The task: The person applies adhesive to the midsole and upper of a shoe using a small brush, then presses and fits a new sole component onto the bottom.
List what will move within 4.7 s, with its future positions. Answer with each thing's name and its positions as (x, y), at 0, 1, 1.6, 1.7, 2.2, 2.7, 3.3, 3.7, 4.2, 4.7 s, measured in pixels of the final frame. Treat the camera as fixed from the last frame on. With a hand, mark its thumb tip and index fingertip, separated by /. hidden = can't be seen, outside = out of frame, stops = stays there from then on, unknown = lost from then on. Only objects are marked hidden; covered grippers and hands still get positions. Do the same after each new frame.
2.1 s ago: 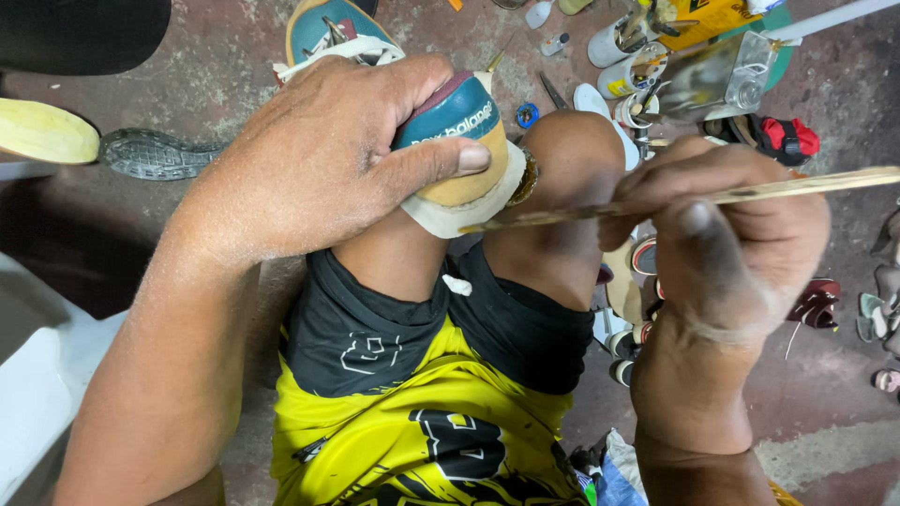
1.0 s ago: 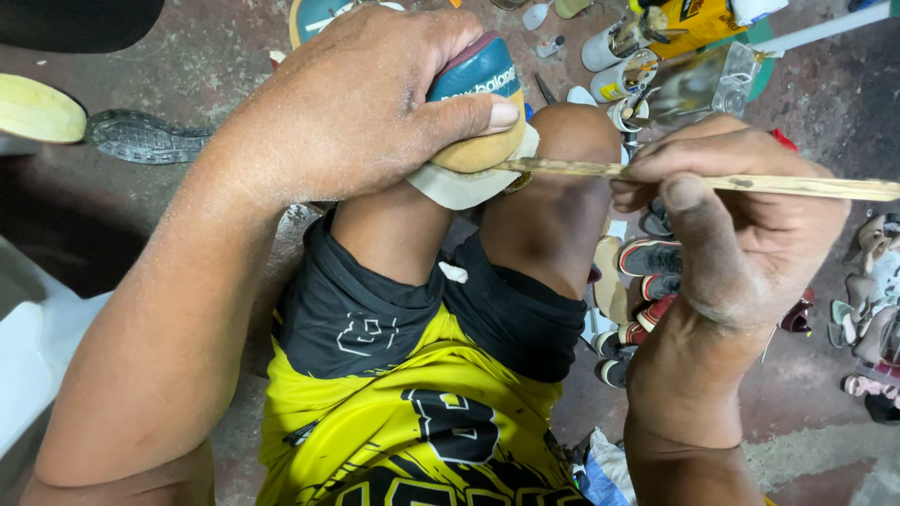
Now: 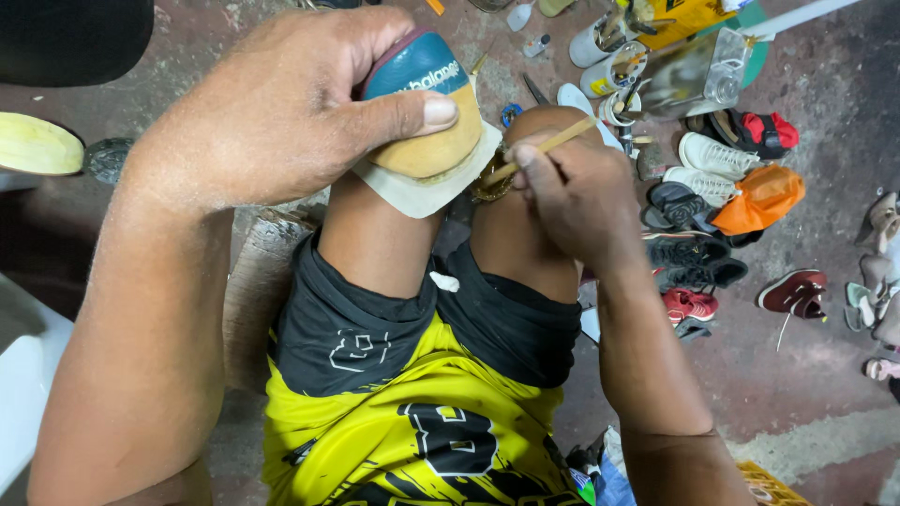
teal and tan New Balance sneaker: (419, 112) (417, 111) (421, 108) (420, 97) (432, 88) (431, 112) (434, 121) (433, 135) (384, 113) (362, 126)
wooden glue stick: (539, 152) (651, 125) (636, 126) (625, 140) (562, 185) (658, 112) (654, 122) (670, 122) (699, 128) (574, 142)
left hand: (452, 110)/(419, 89) (453, 123)/(411, 97) (462, 116)/(421, 95) (464, 110)/(427, 92) (476, 95)/(454, 55) (477, 118)/(447, 90) (476, 131)/(435, 97) (475, 155)/(435, 107) (394, 120)/(389, 106) (365, 150)/(360, 112)
right hand: (534, 146)/(528, 156) (661, 122)/(617, 131) (657, 120)/(614, 130) (633, 136)/(593, 143) (560, 179)/(537, 165) (670, 103)/(630, 112) (665, 116)/(624, 124) (676, 126)/(634, 131) (783, 118)/(725, 130) (558, 139)/(539, 150)

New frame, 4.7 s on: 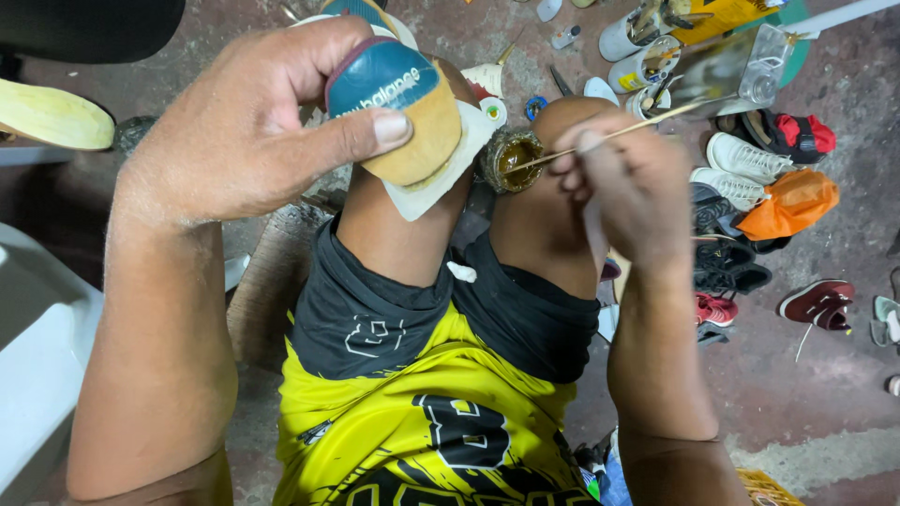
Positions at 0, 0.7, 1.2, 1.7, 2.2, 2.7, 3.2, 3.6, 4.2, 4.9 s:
teal and tan New Balance sneaker: (398, 112) (406, 131) (382, 113) (358, 104) (428, 95) (434, 102) (389, 107) (387, 116) (406, 91) (427, 83)
wooden glue stick: (607, 136) (676, 119) (748, 104) (714, 157) (596, 129) (599, 124) (683, 138) (662, 153) (636, 172) (683, 158)
left hand: (400, 136)/(396, 98) (424, 179)/(417, 120) (375, 219)/(358, 176) (378, 271)/(340, 233) (469, 294)/(427, 263) (457, 285)/(415, 266) (458, 266)/(419, 255) (455, 236)/(407, 246) (503, 222)/(482, 158) (504, 215)/(487, 169)
right hand: (591, 133)/(570, 144) (683, 119)/(626, 134) outside/(823, 120) (769, 216)/(719, 181) (553, 200)/(595, 143) (558, 187)/(597, 138) (690, 189)/(684, 139) (880, 189)/(862, 149) (611, 197)/(608, 160) (588, 210)/(564, 161)

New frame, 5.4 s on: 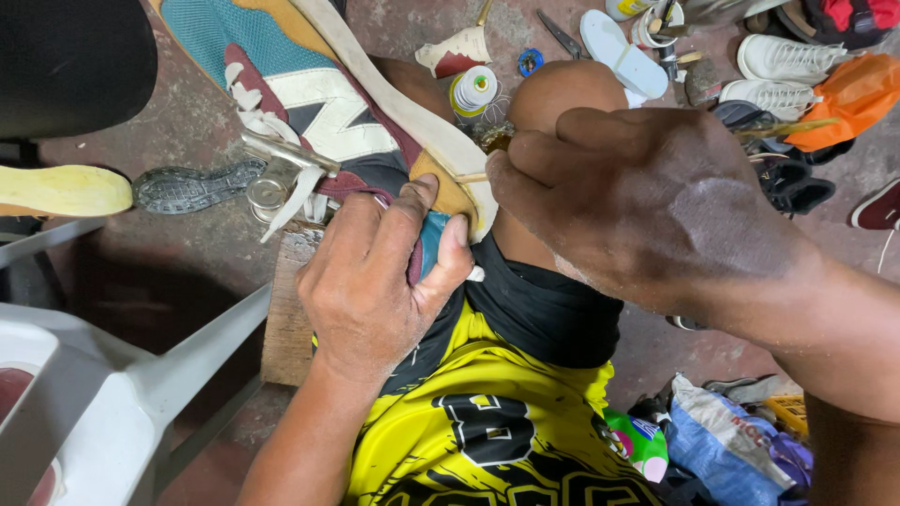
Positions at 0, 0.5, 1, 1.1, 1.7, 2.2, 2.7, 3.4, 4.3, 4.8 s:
teal and tan New Balance sneaker: (345, 112) (348, 111) (332, 107) (333, 107) (335, 101) (346, 100) (338, 109) (347, 103) (363, 107) (339, 136)
wooden glue stick: (647, 150) (656, 185) (642, 207) (631, 213) (616, 220) (604, 213) (608, 213) (617, 198) (655, 207) (780, 220)
left hand: (461, 220)/(427, 183) (460, 217)/(428, 182) (456, 185)/(421, 164) (455, 185)/(421, 166) (458, 167)/(423, 142) (446, 150)/(417, 139) (471, 149)/(434, 136) (473, 155)/(439, 135) (476, 154)/(425, 94) (375, 199)/(327, 166)
right hand: (560, 230)/(516, 172) (572, 249)/(521, 190) (568, 241)/(528, 187) (569, 245)/(530, 188) (553, 255)/(518, 203) (565, 214)/(549, 189) (566, 232)/(538, 179) (561, 211)/(541, 158) (617, 223)/(618, 197) (851, 128)/(793, 147)

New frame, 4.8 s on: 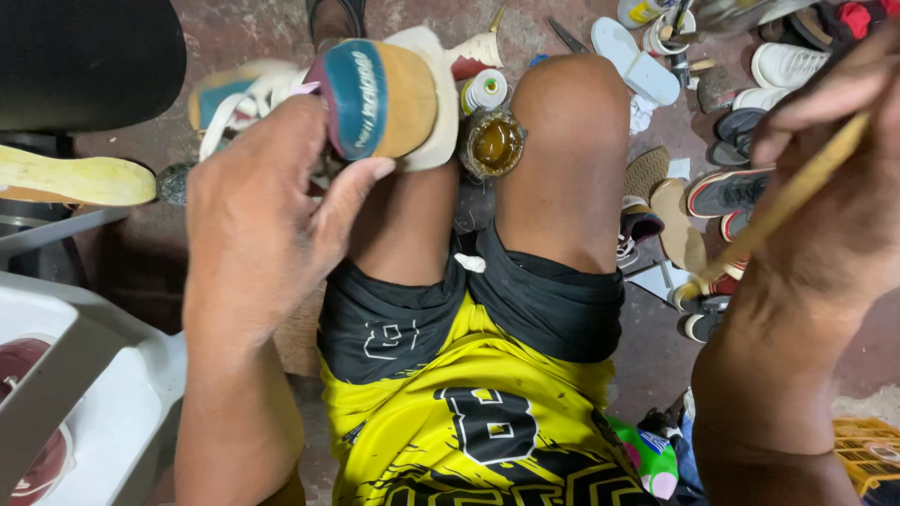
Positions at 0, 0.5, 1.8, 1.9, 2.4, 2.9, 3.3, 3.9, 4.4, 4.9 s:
teal and tan New Balance sneaker: (352, 105) (330, 166) (349, 203) (349, 205) (352, 204) (354, 204) (357, 207) (358, 205) (351, 206) (322, 210)
wooden glue stick: (780, 204) (559, 111) (589, 102) (572, 85) (489, 48) (572, 38) (555, 96) (537, 90) (576, 76) (560, 113)
left hand: (384, 169)/(339, 133) (334, 185)/(318, 133) (357, 164)/(327, 140) (355, 163)/(329, 139) (363, 167)/(320, 152) (355, 168)/(325, 138) (365, 170)/(320, 147) (368, 169)/(323, 144) (360, 170)/(316, 143) (308, 170)/(299, 146)
right hand: (849, 109)/(793, 132) (560, 95)/(572, 108) (589, 97)/(554, 123) (517, 104)/(501, 134) (454, 47)/(452, 88) (568, 19)/(543, 59) (514, 136)/(507, 152) (492, 119)/(478, 133) (570, 73)/(548, 93) (535, 115)/(531, 119)

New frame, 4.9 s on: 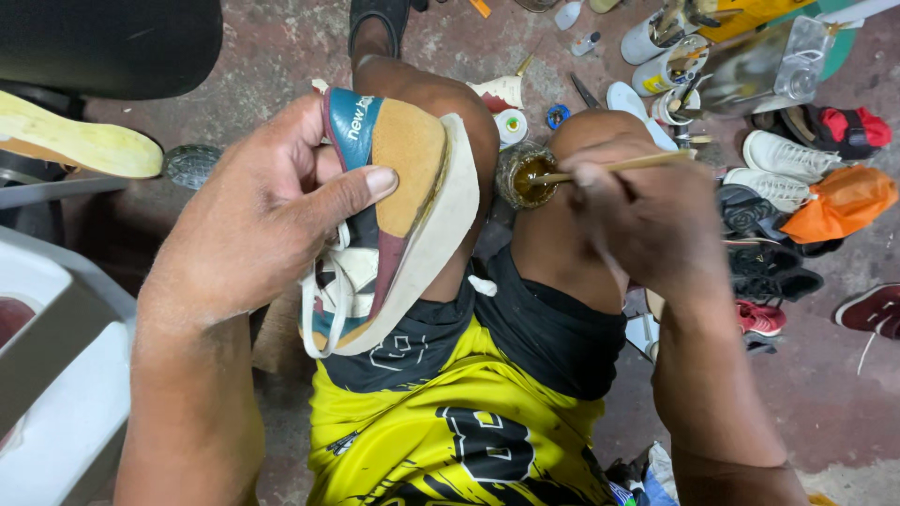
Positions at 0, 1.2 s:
teal and tan New Balance sneaker: (390, 218) (412, 214)
wooden glue stick: (612, 167) (629, 145)
left hand: (387, 179)/(379, 155) (429, 187)/(386, 151)
right hand: (590, 165)/(582, 167) (571, 157)/(547, 174)

